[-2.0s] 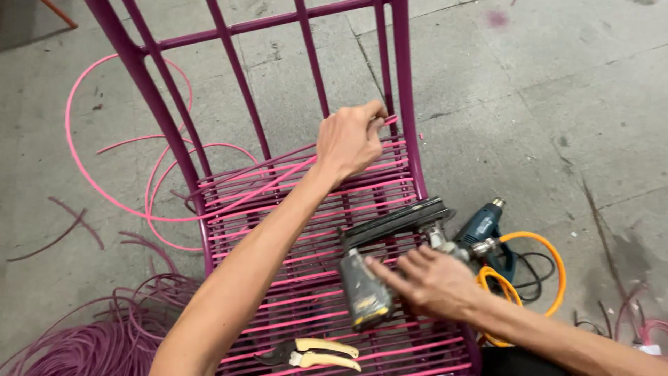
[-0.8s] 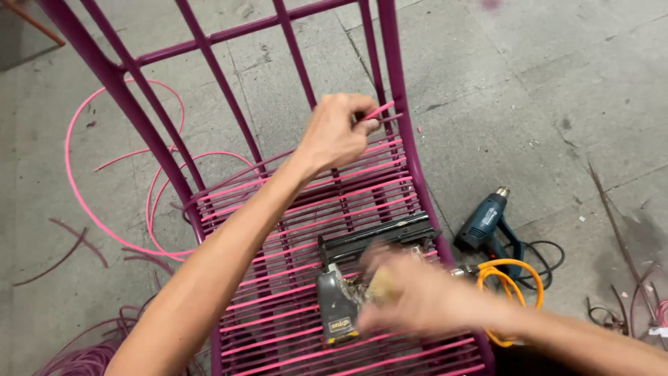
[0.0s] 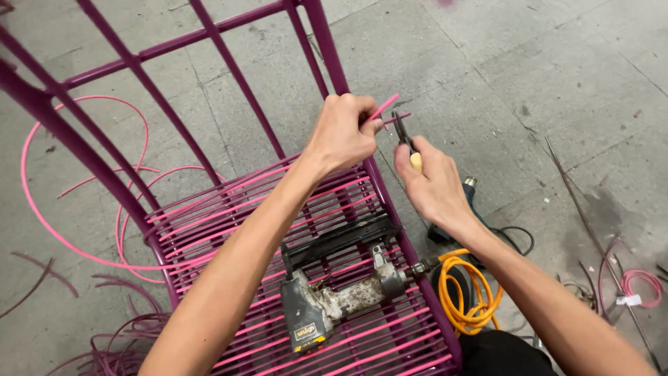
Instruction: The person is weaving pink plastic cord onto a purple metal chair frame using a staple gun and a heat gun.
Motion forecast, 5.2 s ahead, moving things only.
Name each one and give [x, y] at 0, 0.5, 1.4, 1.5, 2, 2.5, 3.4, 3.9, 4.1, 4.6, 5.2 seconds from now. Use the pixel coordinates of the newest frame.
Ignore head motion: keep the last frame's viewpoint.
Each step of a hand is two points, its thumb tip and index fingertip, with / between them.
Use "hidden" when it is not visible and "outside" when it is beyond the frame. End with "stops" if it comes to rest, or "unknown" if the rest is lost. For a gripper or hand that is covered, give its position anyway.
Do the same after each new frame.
cream-handled pruning shears: [411, 151] [345, 315] [310, 344] stops
long pink plastic cord: [167, 266] [160, 273] [168, 282] [169, 285] [163, 263] [162, 237] [172, 231] [169, 232] [165, 233] [167, 232] [161, 234]
left hand: [376, 121]/[377, 119] [335, 111]/[344, 111] [346, 153]/[346, 147] [346, 153]/[348, 149] [347, 148]/[352, 144] [347, 142]/[351, 133] [338, 130]/[343, 123] [331, 133]/[343, 127] stops
right hand: [400, 147]/[407, 157] [339, 345]/[346, 312] [366, 133]/[367, 134] [358, 139]/[359, 139] [357, 137]/[355, 134] [364, 131]/[365, 128] [370, 133]/[361, 117] [363, 134]/[354, 125] [366, 136]/[359, 126] [368, 138]/[363, 126] [365, 144]/[349, 128]

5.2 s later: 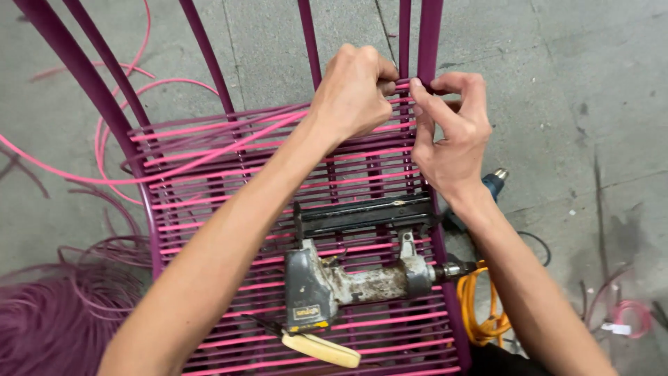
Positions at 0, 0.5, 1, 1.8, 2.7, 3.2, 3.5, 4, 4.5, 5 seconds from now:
grey pneumatic staple gun: [357, 277] [357, 277] [399, 261] [469, 132] [471, 134] [459, 142] [449, 146] [413, 249] [374, 278] [374, 278]
long pink plastic cord: [151, 179] [154, 186] [144, 188] [149, 187] [152, 188] [154, 191] [153, 192] [155, 186] [153, 186] [142, 185]
left hand: [383, 87]/[396, 75] [379, 93]/[392, 86] [389, 90]/[397, 83] [387, 98]/[388, 86] [390, 99]/[395, 86] [395, 99]/[401, 86] [405, 96]/[400, 85] [396, 92]/[404, 86] [392, 88]/[395, 86] [352, 91]/[367, 36]
right hand: [425, 108]/[415, 84] [368, 360]/[325, 304] [412, 304]/[372, 228] [449, 159]/[471, 158] [451, 163]/[471, 163] [442, 172]/[471, 157] [432, 176]/[468, 157] [424, 282]/[395, 222] [395, 241]/[391, 222] [374, 95]/[373, 85]

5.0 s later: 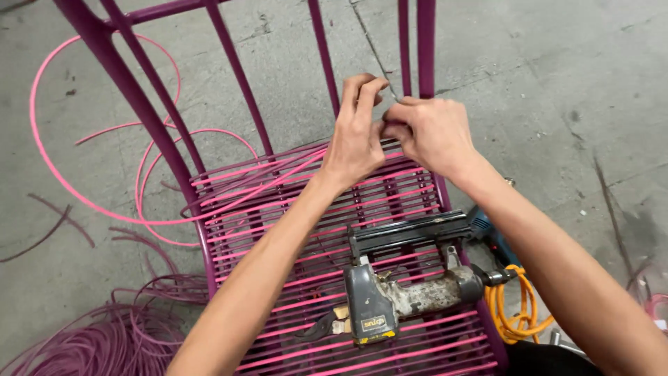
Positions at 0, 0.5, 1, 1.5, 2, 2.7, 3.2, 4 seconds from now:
grey pneumatic staple gun: [409, 287] [409, 287] [409, 287] [409, 287] [409, 287] [409, 287] [409, 287] [411, 270]
long pink plastic cord: [198, 218] [186, 204] [188, 203] [192, 196] [193, 188] [196, 185] [198, 182] [193, 185]
left hand: [371, 126]/[384, 83] [328, 147]/[322, 148] [327, 146]/[335, 131] [318, 157]/[335, 137] [327, 148]/[339, 131] [316, 157]/[341, 139] [316, 151]/[338, 138] [321, 151]/[340, 141]
right hand: [390, 128]/[388, 121] [379, 133]/[378, 123] [361, 133]/[353, 126] [368, 132]/[353, 124] [373, 131]/[356, 122] [378, 136]/[357, 127] [411, 108]/[390, 93] [416, 327]/[377, 288]

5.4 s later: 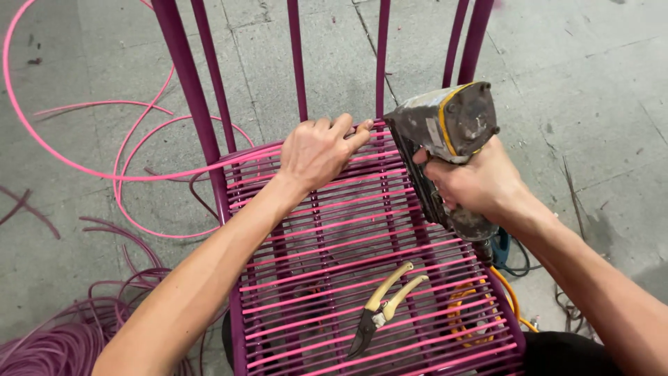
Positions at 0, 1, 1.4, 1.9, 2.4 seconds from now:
grey pneumatic staple gun: [444, 136] [436, 143] [447, 163] [378, 279] [386, 285]
long pink plastic cord: [209, 168] [222, 164] [225, 169] [215, 179] [202, 180]
left hand: [355, 139]/[367, 127] [358, 141]/[373, 127] [347, 144]/[369, 126] [339, 142]/[361, 125] [336, 129]/[334, 122]
right hand: [430, 171]/[423, 163] [420, 161]/[418, 146] [441, 196]/[436, 177] [383, 325]/[364, 266] [369, 135]/[359, 130]

